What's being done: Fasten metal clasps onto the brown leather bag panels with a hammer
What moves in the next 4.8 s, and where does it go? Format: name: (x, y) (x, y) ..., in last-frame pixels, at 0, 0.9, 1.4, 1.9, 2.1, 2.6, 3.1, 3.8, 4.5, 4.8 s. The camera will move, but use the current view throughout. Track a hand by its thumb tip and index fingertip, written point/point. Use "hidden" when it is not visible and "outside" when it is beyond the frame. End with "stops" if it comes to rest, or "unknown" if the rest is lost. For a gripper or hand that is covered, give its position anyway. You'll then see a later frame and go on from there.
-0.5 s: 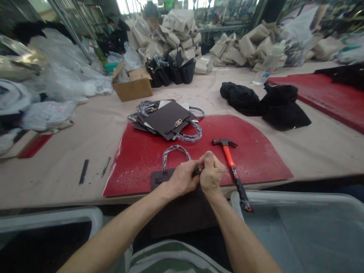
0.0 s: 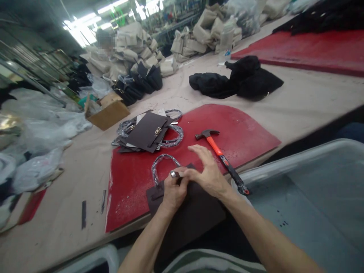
claw hammer with orange and black handle: (222, 158) (223, 159) (232, 172) (229, 187) (230, 177) (222, 194) (210, 158) (192, 166) stops
pronged metal punch: (176, 175) (179, 173) (187, 169) (185, 168) (188, 167) (188, 169) (189, 165) (109, 176) (96, 196) (95, 201)
left hand: (187, 175)/(188, 172) (188, 174)/(189, 171) (189, 174)/(190, 171) (189, 174)/(190, 173) (189, 174)/(191, 173) (190, 174)/(191, 173) (190, 173)/(190, 174) (113, 184)/(115, 188) (99, 200)/(99, 203) (149, 196)/(146, 188)
right hand: (184, 166)/(189, 147) (217, 158)/(215, 158) (229, 171)/(243, 182) (231, 186)/(244, 192) (235, 176)/(245, 186) (230, 187)/(240, 194) (212, 159)/(211, 156) (190, 177)/(188, 166) (188, 175)/(187, 165) (183, 180)/(178, 164)

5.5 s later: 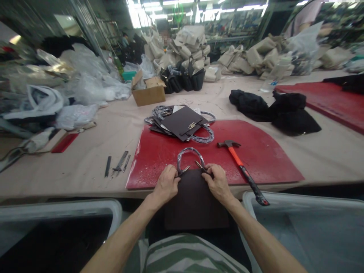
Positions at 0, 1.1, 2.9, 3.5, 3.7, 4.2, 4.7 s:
brown leather bag panel with wrapped handle: (196, 198) (191, 195) (192, 199) (188, 191) stops
flat dark metal chisel: (108, 166) (108, 166) (109, 164) (168, 173) (173, 179) (179, 183) (179, 181)
left hand: (176, 177)/(176, 179) (176, 179)/(176, 170) (110, 167)/(111, 163) (176, 178)/(174, 174) (180, 181)/(179, 178) (185, 183)/(186, 180) (186, 181)/(186, 178)
right hand: (206, 173)/(209, 175) (195, 180)/(199, 166) (194, 190)/(192, 170) (191, 188)/(192, 172) stops

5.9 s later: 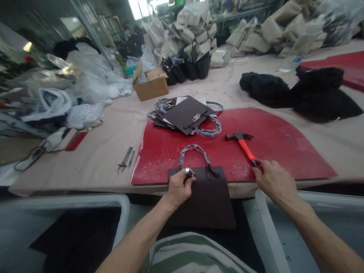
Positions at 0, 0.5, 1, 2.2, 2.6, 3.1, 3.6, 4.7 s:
claw hammer with orange and black handle: (254, 161) (273, 153) hidden (241, 164) stops
brown leather bag panel with wrapped handle: (201, 197) (201, 197) (201, 197) (195, 190) (193, 190) (192, 191) (192, 192) (199, 196)
flat dark metal chisel: (189, 174) (188, 173) (188, 175) (189, 172) (188, 170) (194, 169) (197, 168) (193, 172)
right hand: (254, 167)/(258, 165) (254, 161)/(262, 173) unknown

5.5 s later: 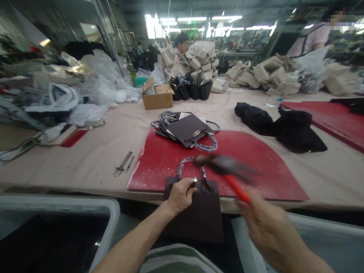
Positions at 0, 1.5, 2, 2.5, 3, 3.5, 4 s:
claw hammer with orange and black handle: (243, 197) (234, 179) stops
flat dark metal chisel: (195, 182) hidden (113, 157) (114, 162) stops
thin metal hole punch: (130, 163) (130, 163) (130, 163) (139, 165) (152, 168) (186, 178) (188, 178)
right hand: (245, 203)/(248, 216) (195, 190)/(196, 178) (195, 187)/(196, 176) (194, 191)/(195, 177) stops

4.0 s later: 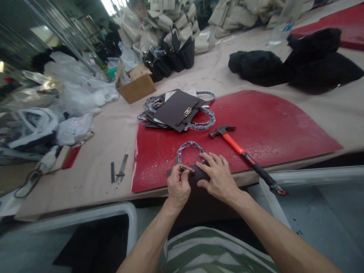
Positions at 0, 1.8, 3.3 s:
claw hammer with orange and black handle: (243, 153) (334, 163) (244, 149)
thin metal hole punch: (187, 168) (194, 171) (129, 159)
left hand: (185, 169)/(188, 169) (192, 174)/(195, 173) (130, 162)/(131, 161)
right hand: (200, 179)/(196, 163) (274, 184)/(271, 194) (203, 178)/(199, 162)

